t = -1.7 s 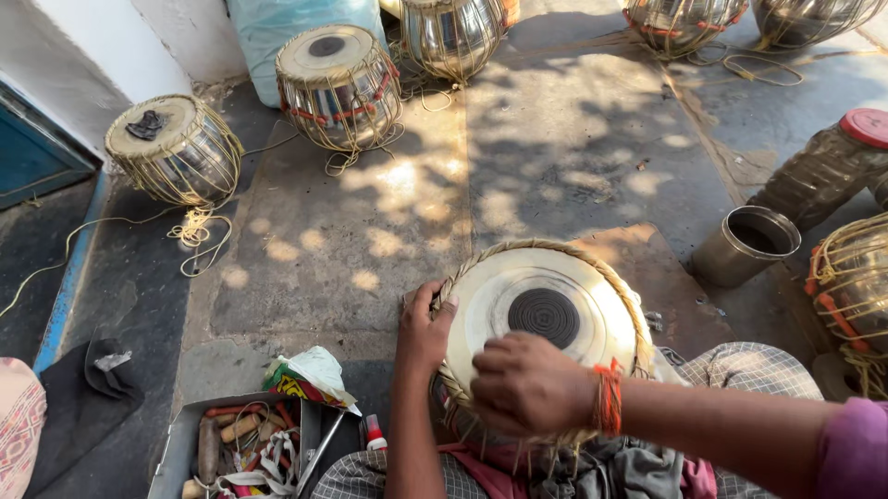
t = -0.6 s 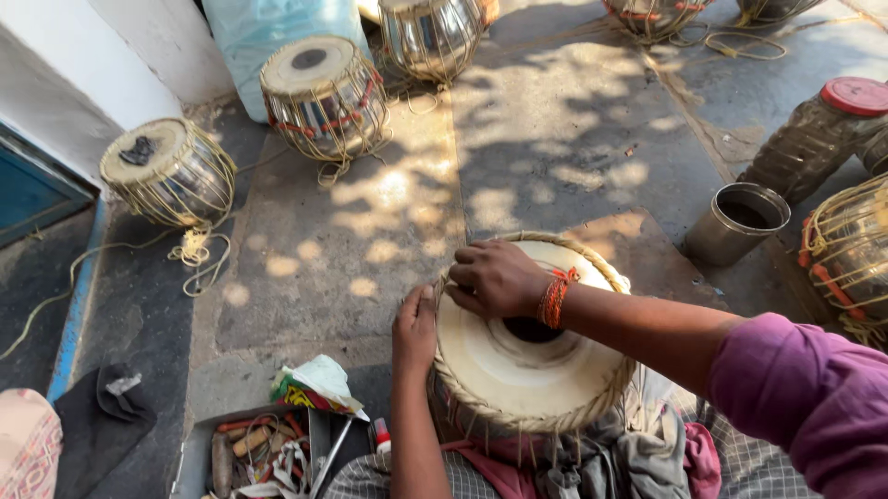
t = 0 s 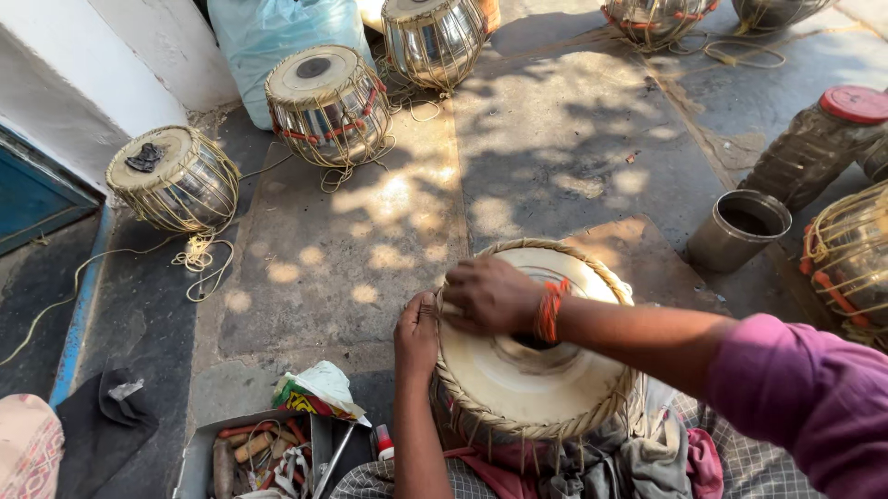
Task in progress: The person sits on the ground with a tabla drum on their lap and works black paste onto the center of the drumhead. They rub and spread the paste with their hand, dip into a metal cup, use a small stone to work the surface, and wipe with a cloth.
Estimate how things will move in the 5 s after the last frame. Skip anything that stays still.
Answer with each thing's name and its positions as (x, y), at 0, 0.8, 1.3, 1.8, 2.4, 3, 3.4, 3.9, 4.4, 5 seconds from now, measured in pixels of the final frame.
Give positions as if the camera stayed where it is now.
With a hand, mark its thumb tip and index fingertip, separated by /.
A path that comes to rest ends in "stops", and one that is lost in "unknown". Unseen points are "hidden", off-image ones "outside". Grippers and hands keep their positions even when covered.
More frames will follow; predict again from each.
small black polishing stone: (463, 290) (465, 287) (467, 276) (474, 286) hidden hidden hidden hidden hidden (524, 265)
left hand: (429, 287)/(437, 283) (428, 288)/(440, 286) (429, 288)/(436, 287) (429, 292)/(437, 289) (431, 290)/(436, 288) (432, 292)/(435, 294) (432, 290)/(433, 292) (436, 292)/(434, 294) (441, 292)/(439, 294) (454, 295)/(434, 289)
right hand: (441, 321)/(462, 309) (450, 295)/(467, 288) (450, 281)/(470, 277) (456, 289)/(478, 286) (490, 348)/(510, 342) (509, 358)/(527, 349) (511, 364)/(535, 355) (507, 361)/(533, 350) (505, 344)/(529, 336) (502, 271)/(516, 264)

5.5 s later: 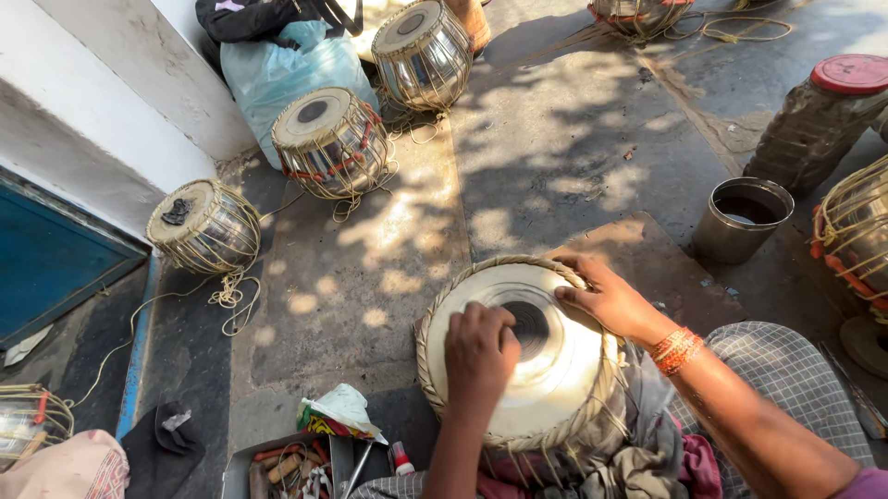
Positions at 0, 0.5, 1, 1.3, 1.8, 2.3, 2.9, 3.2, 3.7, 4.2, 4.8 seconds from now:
tabla drum with cream head and black center: (519, 360) (516, 366) (511, 359) (509, 361) (509, 361) (506, 361) stops
left hand: (498, 326)/(495, 314) (483, 269)/(478, 275) (493, 256)/(486, 265) (518, 269)/(511, 269) (505, 245)/(496, 252) (515, 235)/(500, 239) (571, 279)/(553, 270) (531, 250)/(512, 250) (556, 278)/(541, 267) (560, 278)/(545, 267) (520, 239)/(501, 242)
right hand: (551, 288)/(548, 253) (560, 295)/(547, 266) (554, 299)/(543, 264) (555, 292)/(544, 263) (556, 288)/(543, 262) (557, 284)/(543, 265) (561, 293)/(548, 266) (561, 285)/(546, 268) (563, 282)/(548, 266) (561, 290)/(548, 265) (560, 287)/(547, 273)

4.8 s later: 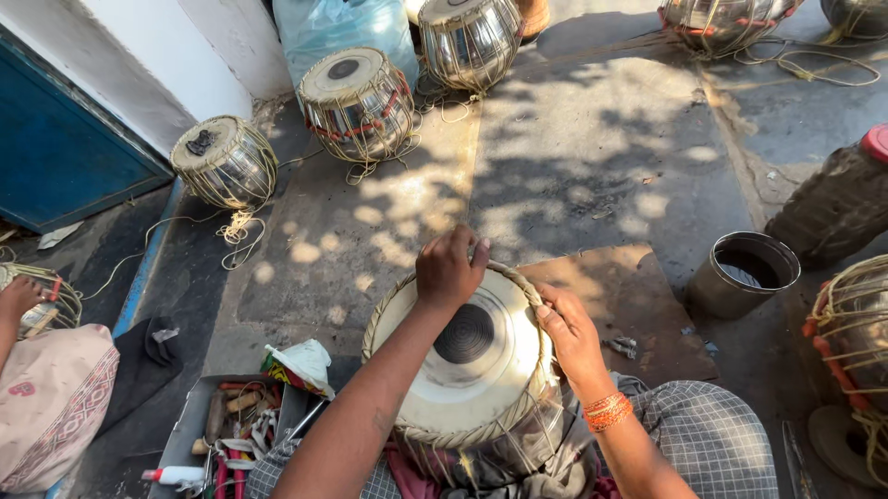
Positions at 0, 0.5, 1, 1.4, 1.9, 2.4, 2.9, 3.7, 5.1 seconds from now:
left hand: (510, 249)/(492, 247) (517, 267)/(499, 266) (506, 298)/(490, 286) (491, 319)/(480, 318) (496, 342)/(483, 342) (466, 297)/(450, 303) (440, 279)/(431, 283) (487, 324)/(482, 326) (495, 261)/(478, 264)
right hand: (539, 306)/(532, 288) (537, 308)/(530, 285) (539, 311)/(535, 285) (541, 310)/(536, 288) (543, 310)/(536, 289) (542, 306)/(536, 287) (538, 319)/(537, 293) (526, 330)/(517, 300) (538, 317)/(524, 289)

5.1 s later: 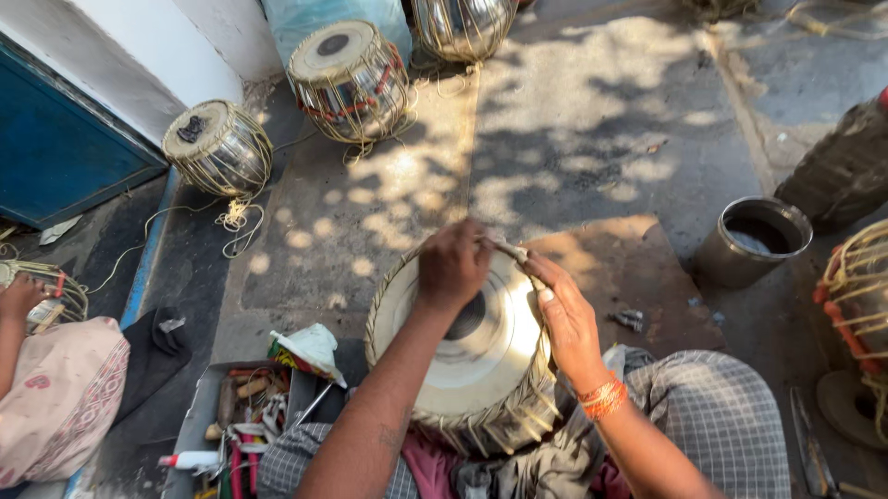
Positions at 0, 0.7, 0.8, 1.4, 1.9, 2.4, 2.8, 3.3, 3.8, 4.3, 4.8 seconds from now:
left hand: (499, 238)/(482, 242) (539, 278)/(520, 271) (516, 252)/(502, 246) (501, 231)/(485, 233) (518, 265)/(496, 263) (532, 290)/(518, 282) (522, 280)/(508, 270) (513, 265)/(502, 265) (486, 231)/(470, 236) (486, 234)/(468, 239) (517, 262)/(500, 247)

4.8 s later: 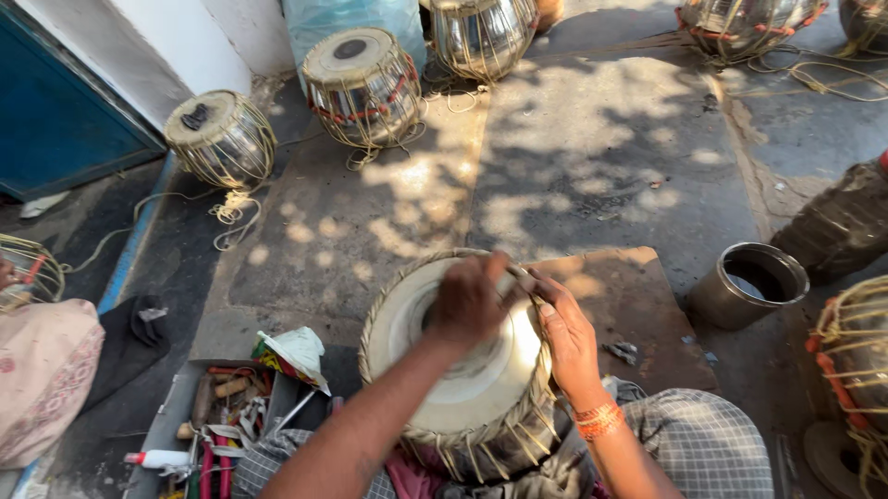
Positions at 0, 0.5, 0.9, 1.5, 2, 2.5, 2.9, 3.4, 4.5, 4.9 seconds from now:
tabla drum with cream head and black center: (461, 363) (462, 363) (463, 365) (469, 364) (481, 360) (473, 357) (493, 361) (508, 362) stops
left hand: (519, 279)/(503, 262) (536, 288)/(518, 272) (533, 289)/(521, 272) (513, 244)/(493, 243) (500, 234)/(487, 246) (514, 256)/(491, 241) (432, 253)/(446, 243) (446, 278)/(450, 266) (436, 274)/(439, 268) (434, 282)/(428, 278)
right hand: (548, 308)/(533, 284) (551, 310)/(534, 284) (556, 311)/(539, 284) (565, 313)/(548, 288) (570, 312)/(559, 285) (530, 352)/(532, 298) (481, 375)/(495, 332) (434, 351)/(450, 339) (445, 328)/(469, 327) (439, 320)/(468, 320)

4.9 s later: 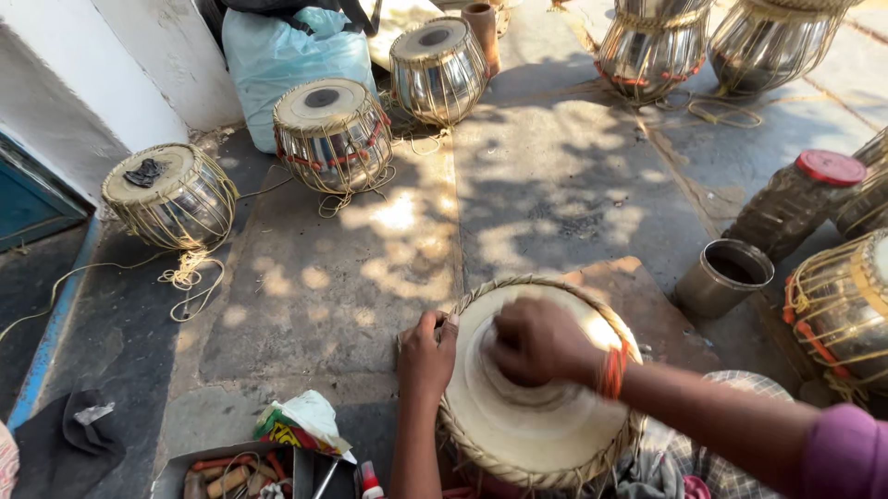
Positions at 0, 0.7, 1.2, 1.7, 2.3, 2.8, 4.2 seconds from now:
small black polishing stone: hidden (502, 319) (512, 307) hidden hidden hidden (524, 299)
right hand: (488, 351)/(515, 345) (486, 332)/(504, 328) (492, 333)/(512, 327) (488, 358)/(507, 352) (486, 384)/(509, 379) (494, 348)/(513, 345) (497, 328)/(515, 318)

